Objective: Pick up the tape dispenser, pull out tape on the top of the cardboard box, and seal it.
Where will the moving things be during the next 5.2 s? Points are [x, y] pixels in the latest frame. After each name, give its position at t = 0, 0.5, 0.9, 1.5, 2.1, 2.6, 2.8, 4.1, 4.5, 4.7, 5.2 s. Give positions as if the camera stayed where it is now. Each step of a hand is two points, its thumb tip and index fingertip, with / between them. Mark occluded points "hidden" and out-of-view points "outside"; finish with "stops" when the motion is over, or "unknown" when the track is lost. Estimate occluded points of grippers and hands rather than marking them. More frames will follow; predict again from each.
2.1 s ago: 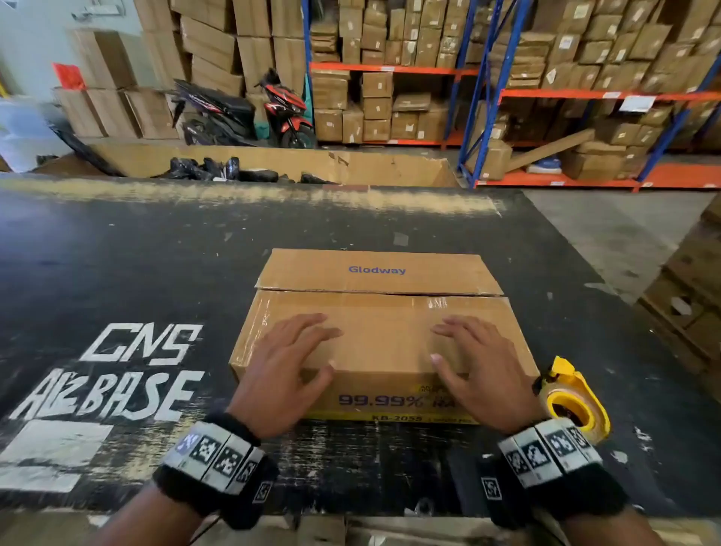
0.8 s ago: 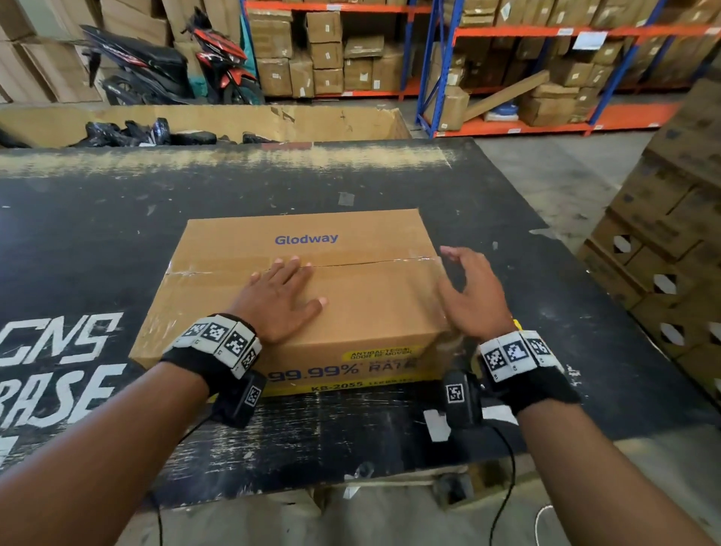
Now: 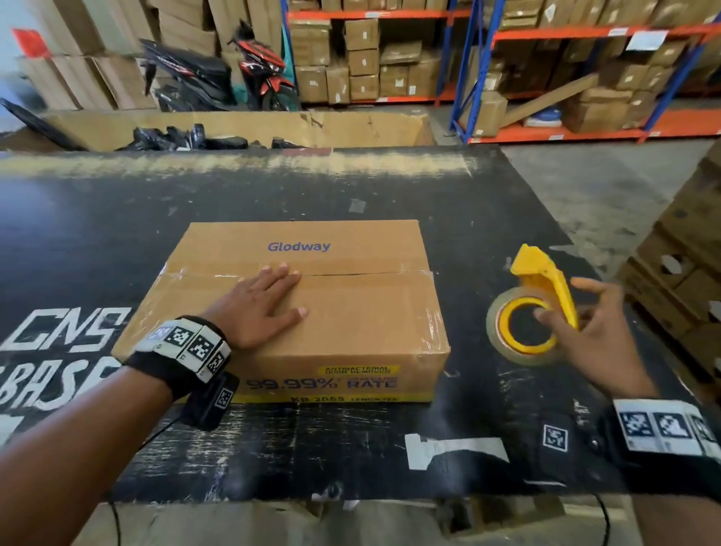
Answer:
brown Glodway cardboard box: [291, 306] [294, 314] [297, 315] [275, 304] [275, 304] [275, 304] [275, 304] [325, 312] [325, 314] [309, 314] [295, 311]
yellow tape dispenser: [532, 310] [306, 240] [263, 238] [87, 224] [68, 227] [86, 228] [94, 228] [365, 216] [389, 214] [439, 247] [522, 301]
left hand: [308, 311]/[298, 271] [309, 307]/[297, 271] [191, 299]/[196, 262] [133, 245]/[148, 235] [132, 257]/[138, 247] [163, 293]/[165, 282] [154, 291]/[160, 275] [226, 289]/[222, 250] [339, 305]/[321, 261] stops
right hand: [536, 309]/[568, 284] [307, 247]/[295, 211] [293, 250]/[277, 218] [183, 252]/[163, 217] [165, 255]/[151, 227] [180, 252]/[166, 230] [183, 254]/[169, 231] [394, 249]/[362, 234] [400, 248]/[363, 235] unknown

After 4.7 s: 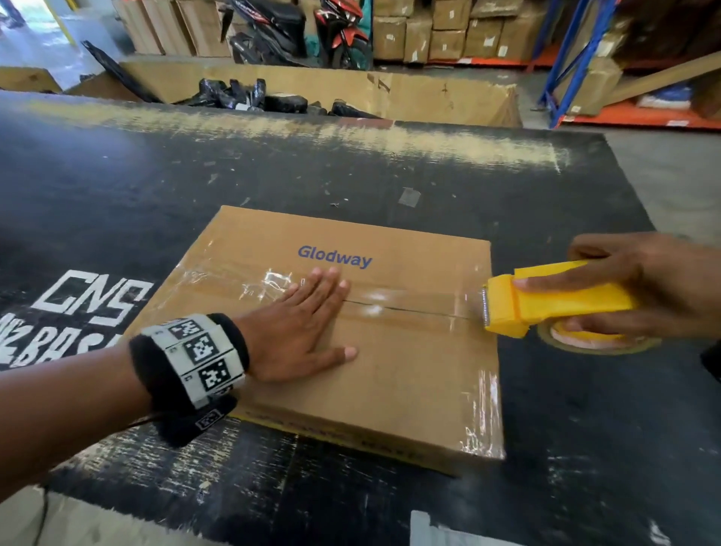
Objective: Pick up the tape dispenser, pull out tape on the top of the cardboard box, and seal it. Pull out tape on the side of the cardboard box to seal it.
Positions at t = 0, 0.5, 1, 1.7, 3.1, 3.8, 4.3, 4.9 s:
brown Glodway cardboard box: [327, 332] [312, 323] [308, 328] [308, 323] [308, 323] [310, 320] [293, 332] [314, 327]
yellow tape dispenser: [501, 328] [602, 398] [636, 411] [559, 405] [477, 319] outside outside outside
left hand: [353, 352]/[344, 284] [354, 354]/[346, 282] [507, 370]/[507, 357] [536, 270]/[563, 252] [487, 227]/[500, 223] [476, 279]/[496, 243] [490, 290]/[520, 254] outside

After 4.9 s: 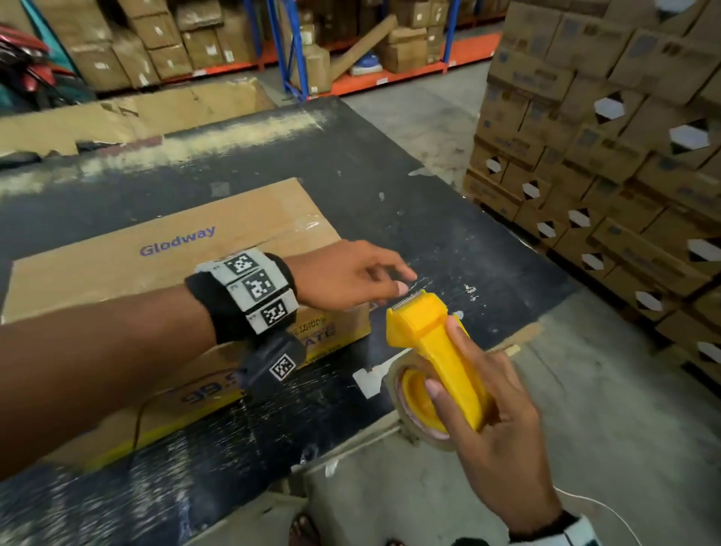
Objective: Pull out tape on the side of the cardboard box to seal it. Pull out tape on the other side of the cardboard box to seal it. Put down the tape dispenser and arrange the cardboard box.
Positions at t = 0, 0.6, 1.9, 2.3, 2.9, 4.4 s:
yellow tape dispenser: [434, 366] [339, 413] outside outside hidden [278, 372]
left hand: [405, 287]/[416, 281] [277, 325]/[291, 290] [44, 239]/[57, 230] [20, 244]/[42, 232] [22, 282]/[54, 261] [221, 359]/[238, 324]
right hand: [431, 386]/[455, 323] [333, 462]/[338, 361] outside outside unknown

